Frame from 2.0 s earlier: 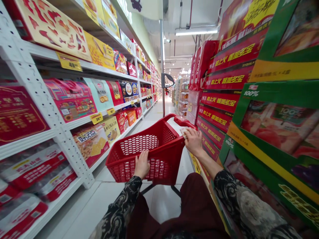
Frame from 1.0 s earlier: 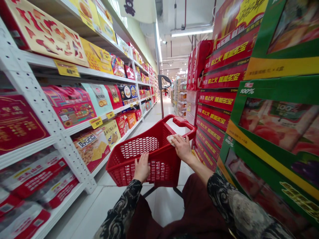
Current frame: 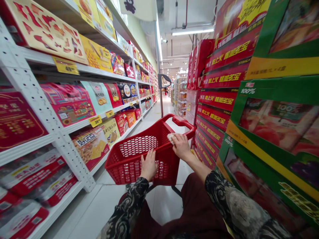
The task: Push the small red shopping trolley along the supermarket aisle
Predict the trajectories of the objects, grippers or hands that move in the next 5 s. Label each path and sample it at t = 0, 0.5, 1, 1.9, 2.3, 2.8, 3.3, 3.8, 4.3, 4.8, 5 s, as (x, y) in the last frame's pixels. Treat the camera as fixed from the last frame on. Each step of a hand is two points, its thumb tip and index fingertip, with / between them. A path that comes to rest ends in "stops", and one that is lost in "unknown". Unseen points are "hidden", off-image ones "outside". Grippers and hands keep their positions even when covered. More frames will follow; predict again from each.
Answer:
crumpled white wipe: (170, 137) (180, 135) (168, 140) (170, 138) (169, 138) (167, 138) (143, 150) (113, 161) (113, 168) (123, 174) (122, 172)
left hand: (154, 163)/(156, 151) (153, 164)/(155, 151) (149, 165)/(150, 152) (141, 167)/(141, 153) (141, 168)/(140, 153) (137, 168)/(135, 155) (120, 183)/(119, 169) (115, 188)/(111, 174) (118, 189)/(114, 175) (118, 190)/(115, 175) (121, 189)/(117, 174)
right hand: (174, 145)/(170, 137) (182, 140)/(178, 133) (171, 145)/(167, 140) (174, 141)/(170, 138) (173, 142)/(170, 138) (171, 142)/(168, 138) (148, 154)/(143, 149) (121, 165)/(114, 163) (117, 172)/(112, 170) (126, 177)/(120, 176) (127, 175)/(122, 174)

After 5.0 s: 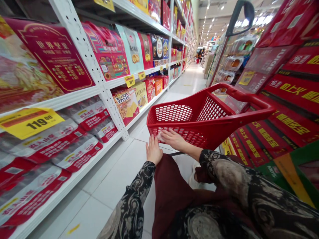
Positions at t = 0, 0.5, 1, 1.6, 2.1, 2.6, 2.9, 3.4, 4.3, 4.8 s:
crumpled white wipe: (161, 136) (171, 138) (176, 137) (187, 139) (195, 135) (206, 125) (216, 131) (222, 135) (224, 115) (208, 119)
left hand: (159, 150)/(156, 136) (166, 150)/(163, 136) (173, 151)/(171, 136) (181, 152)/(179, 136) (191, 150)/(191, 135) (202, 149)/(203, 133) (204, 149)/(205, 134) (218, 149)/(220, 132) (211, 142)/(212, 126) (196, 139)/(197, 126)
right hand: (167, 140)/(161, 137) (176, 142)/(169, 139) (180, 142)/(174, 138) (189, 144)/(184, 139) (200, 142)/(194, 137) (211, 135)/(205, 128) (222, 139)/(216, 132) (226, 141)/(220, 134) (229, 125)/(222, 117) (214, 128)/(207, 122)

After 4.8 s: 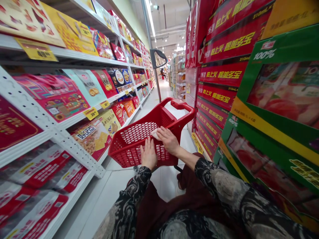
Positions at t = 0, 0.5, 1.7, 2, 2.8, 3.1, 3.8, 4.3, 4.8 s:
small red shopping trolley: (152, 138) (152, 138) (153, 139) (153, 137) (158, 134) stops
crumpled white wipe: (156, 133) (146, 141) (158, 125) (169, 119) (163, 131) (160, 133) (150, 139) (153, 137) (152, 131)
left hand: (153, 153)/(153, 140) (145, 156)/(144, 144) (136, 158)/(133, 144) (138, 159)/(134, 145) (154, 159)/(154, 145) (155, 159)/(153, 145) (147, 159)/(143, 146) (145, 160)/(140, 148) (145, 161)/(140, 149)
right hand: (162, 139)/(156, 135) (152, 145)/(146, 141) (163, 130)/(158, 125) (175, 125)/(172, 118) (166, 133)/(163, 130) (163, 135)/(159, 133) (155, 144)/(151, 140) (156, 142)/(152, 137) (156, 135)/(153, 130)

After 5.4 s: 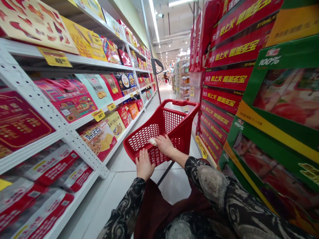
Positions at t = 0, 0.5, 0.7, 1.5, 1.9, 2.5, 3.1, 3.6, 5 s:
crumpled white wipe: (153, 141) (152, 145) (158, 140) (155, 146) (162, 141) (163, 147) (170, 146) (169, 145) (155, 152)
left hand: (152, 163)/(147, 150) (155, 163)/(152, 149) (158, 163)/(154, 149) (156, 165)/(153, 151) (157, 164)/(154, 151) (159, 164)/(155, 150) (158, 163)/(155, 149) (160, 165)/(158, 149) (151, 162)/(148, 148)
right hand: (158, 144)/(154, 141) (157, 146)/(153, 145) (163, 142)/(159, 140) (160, 146)/(157, 145) (167, 141)/(165, 141) (168, 148)/(165, 146) (174, 147)/(172, 148) (173, 148)/(171, 146) (161, 154)/(157, 150)

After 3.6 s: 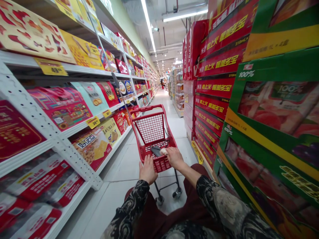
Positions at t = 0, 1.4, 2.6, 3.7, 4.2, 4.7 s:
crumpled white wipe: (163, 151) (149, 159) hidden (153, 162) (155, 161) (159, 160)
left hand: (153, 172)/(152, 156) (145, 170)/(142, 155) (154, 162)/(155, 154) (149, 165)/(150, 157) (151, 165)/(154, 157) (155, 162)/(157, 155)
right hand: (167, 154)/(165, 153) (155, 161)/(151, 157) (155, 163)/(151, 156) (166, 163)/(162, 154) (168, 161)/(164, 153) (168, 161)/(164, 152)

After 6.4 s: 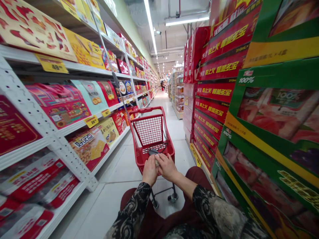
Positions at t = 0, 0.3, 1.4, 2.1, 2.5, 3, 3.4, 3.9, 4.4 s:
crumpled white wipe: (157, 163) (154, 164) (166, 155) (162, 155) (158, 157) (162, 154) (154, 159) (158, 158) (159, 158)
left hand: (155, 165)/(155, 155) (152, 168)/(153, 156) (151, 172)/(153, 160) (151, 172)/(154, 160) (150, 172)/(153, 160) (151, 173)/(154, 160) (151, 172)/(153, 160) (149, 171)/(149, 159) (145, 170)/(142, 158)
right hand: (159, 166)/(155, 156) (154, 165)/(151, 157) (168, 158)/(165, 153) (166, 159)/(162, 154) (161, 161)/(158, 157) (165, 158)/(162, 154) (156, 163)/(152, 158) (160, 161)/(157, 159) (161, 160)/(159, 158)

